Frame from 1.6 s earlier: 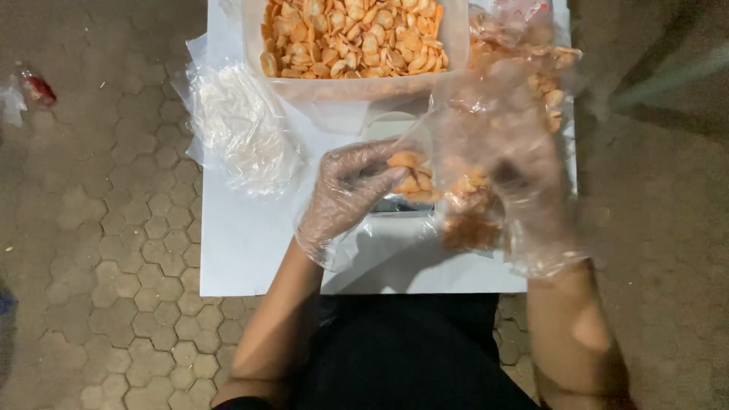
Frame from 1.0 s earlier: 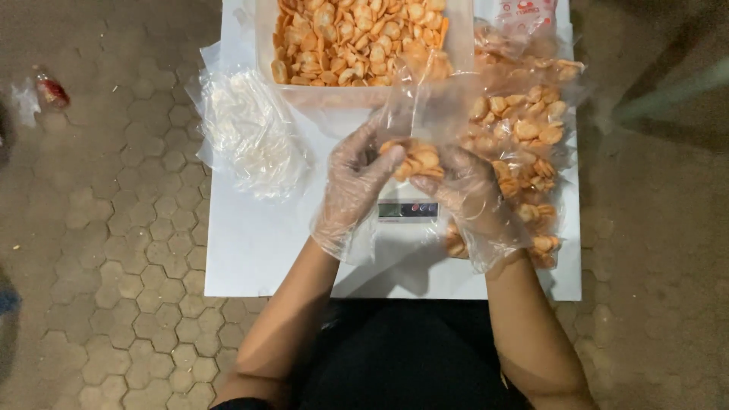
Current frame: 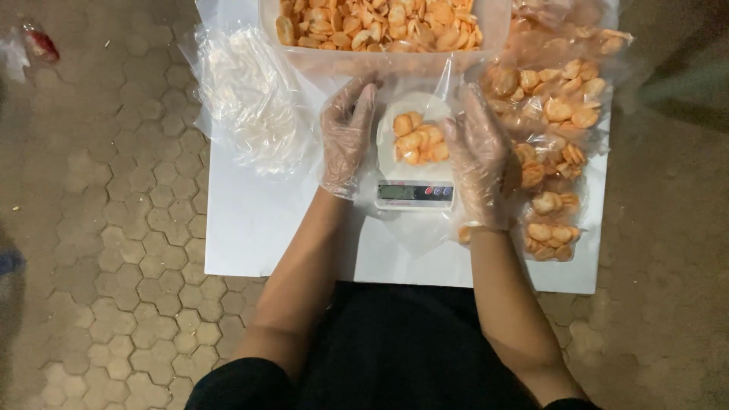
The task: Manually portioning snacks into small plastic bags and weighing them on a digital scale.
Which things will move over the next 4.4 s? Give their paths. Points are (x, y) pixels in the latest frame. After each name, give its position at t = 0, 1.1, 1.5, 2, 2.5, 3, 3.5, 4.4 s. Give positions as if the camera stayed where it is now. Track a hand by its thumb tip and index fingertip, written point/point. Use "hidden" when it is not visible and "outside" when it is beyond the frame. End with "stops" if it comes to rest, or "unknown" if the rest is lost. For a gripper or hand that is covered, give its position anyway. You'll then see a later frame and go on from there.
small clear bag of orange crackers: (419, 137) (415, 133) (431, 114) outside outside (405, 133) (424, 136) (427, 136)
left hand: (373, 88)/(377, 76) (397, 97)/(400, 87) (418, 121)/(391, 75) (386, 1)/outside outside (410, 127)/(386, 107) (413, 134)/(403, 110) (385, 104)/(389, 76)
right hand: (442, 121)/(471, 89) (437, 128)/(445, 109) (458, 122)/(461, 118) (442, 156)/(442, 138) (452, 154)/(448, 141) (415, 139)/(425, 121) (433, 127)/(448, 106) (458, 127)/(471, 100)

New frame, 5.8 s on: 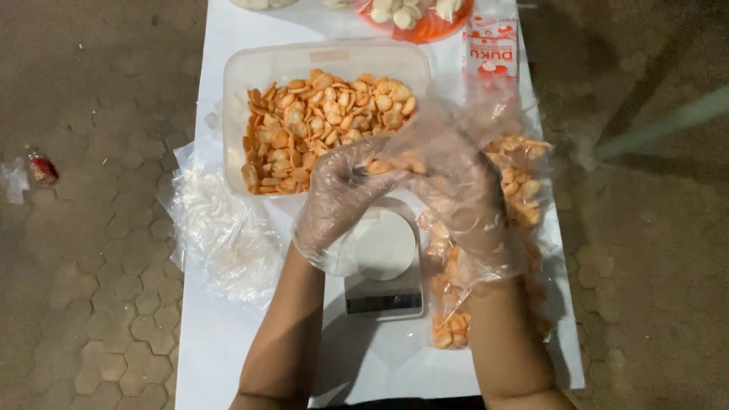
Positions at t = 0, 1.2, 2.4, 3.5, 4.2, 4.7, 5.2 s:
small clear bag of orange crackers: (404, 162) (417, 139) (450, 135) (380, 117) (414, 157) (425, 150) (426, 189)
left hand: (413, 178)/(396, 143) (402, 152)/(397, 130) (420, 172)/(437, 163) (395, 150)/(394, 149) (441, 185)/(432, 159) (423, 159)/(406, 180) (406, 165)/(425, 174)
right hand: (406, 178)/(440, 131) (604, 140)/(575, 93) (444, 172)/(446, 148) (438, 153)/(438, 148) (443, 155)/(449, 155) (434, 179)/(453, 144) (438, 168)/(442, 156)

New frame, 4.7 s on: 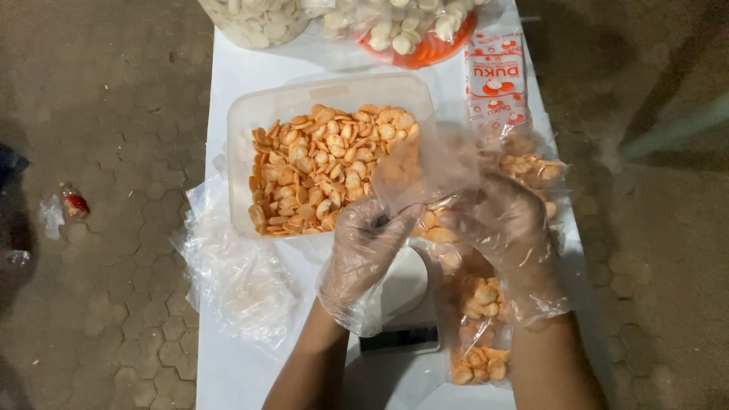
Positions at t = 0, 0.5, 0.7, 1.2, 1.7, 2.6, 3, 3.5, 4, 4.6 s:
small clear bag of orange crackers: (427, 194) (429, 241) (429, 241) (421, 223) (420, 222) (425, 216) (428, 221) (417, 222) (419, 222) (420, 215)
left hand: (426, 201)/(410, 224) (405, 218)/(427, 224) (406, 215)/(422, 222) (395, 212)/(410, 211) (426, 241)/(423, 207) (425, 214)/(400, 227) (414, 206)/(407, 218) (436, 242)/(429, 201) (426, 237)/(423, 200) (420, 223)/(414, 199)
right hand: (439, 221)/(456, 185) (441, 215)/(444, 201) (437, 219)/(439, 207) (434, 230)/(435, 203) (427, 222)/(432, 204) (426, 225)/(438, 195) (419, 246)/(427, 187) (430, 225)/(436, 200) (436, 205)/(431, 194) (421, 228)/(428, 203)

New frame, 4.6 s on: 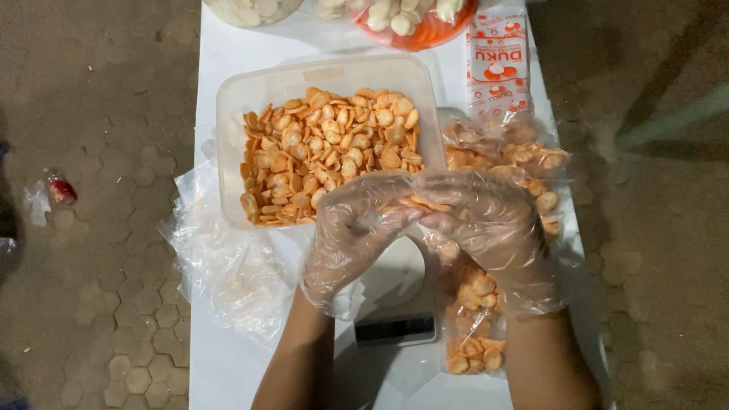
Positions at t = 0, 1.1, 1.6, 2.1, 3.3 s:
small clear bag of orange crackers: (419, 205) (431, 197) (591, 145) (546, 241) (544, 324)
left hand: (419, 214)/(414, 188) (417, 206)/(422, 192) (373, 184)/(379, 175) (333, 196)/(343, 188) (214, 324)/(207, 320)
right hand: (420, 218)/(428, 192) (429, 210)/(438, 181) (630, 159)/(640, 131) (582, 240)/(576, 224) (581, 303)/(594, 291)

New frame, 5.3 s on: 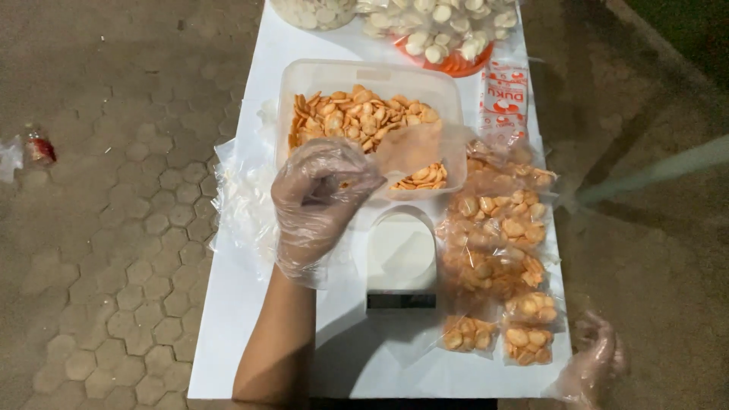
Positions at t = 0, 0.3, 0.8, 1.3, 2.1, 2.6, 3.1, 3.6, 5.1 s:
small clear plastic bag: (416, 154) (458, 173) (495, 221) (472, 257) (439, 292) (447, 267) (416, 186) (349, 128) (373, 130)
left hand: (386, 175)/(359, 168) (401, 194)/(390, 186) (460, 231)/(463, 230) (473, 261)/(499, 214) (450, 260)/(450, 273) (446, 274)/(456, 211) (392, 203)/(396, 189) (334, 145)/(332, 151) (337, 153)/(341, 140)

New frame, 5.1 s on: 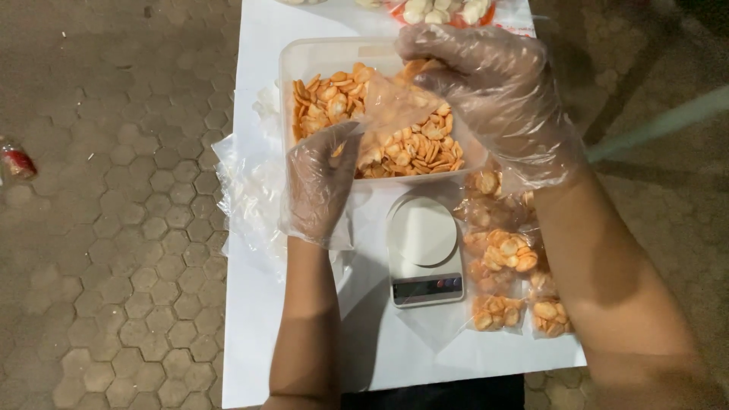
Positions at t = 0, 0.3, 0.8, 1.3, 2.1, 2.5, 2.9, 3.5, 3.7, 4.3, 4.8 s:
small clear plastic bag: (395, 108) (399, 105) (395, 104) (381, 96) (382, 93) (390, 99) (395, 100) (393, 101) (389, 102) (381, 98) (368, 95)
handful of orange crackers: (417, 68) (432, 38) hidden hidden hidden hidden hidden hidden hidden hidden hidden
a few orange crackers: hidden hidden hidden hidden (414, 139) (439, 49) (416, 59) hidden hidden hidden hidden
left hand: (358, 137)/(360, 123) (358, 138)/(359, 124) (356, 139)/(358, 126) (344, 124)/(350, 120) (348, 123)/(351, 118) (355, 133)/(353, 117) (358, 134)/(356, 119) (356, 133)/(357, 125) (357, 132)/(356, 115) (380, 151)/(333, 89) (358, 135)/(364, 132)
right hand: (410, 76)/(411, 40) (432, 37)/(447, 6) (428, 28)/(420, 20) (398, 146)/(399, 123) (416, 150)/(405, 138) (433, 61)/(437, 42) (415, 60)/(409, 42) (414, 82)/(409, 49) (411, 106)/(413, 61) (418, 59)/(418, 44) (422, 54)/(412, 22)

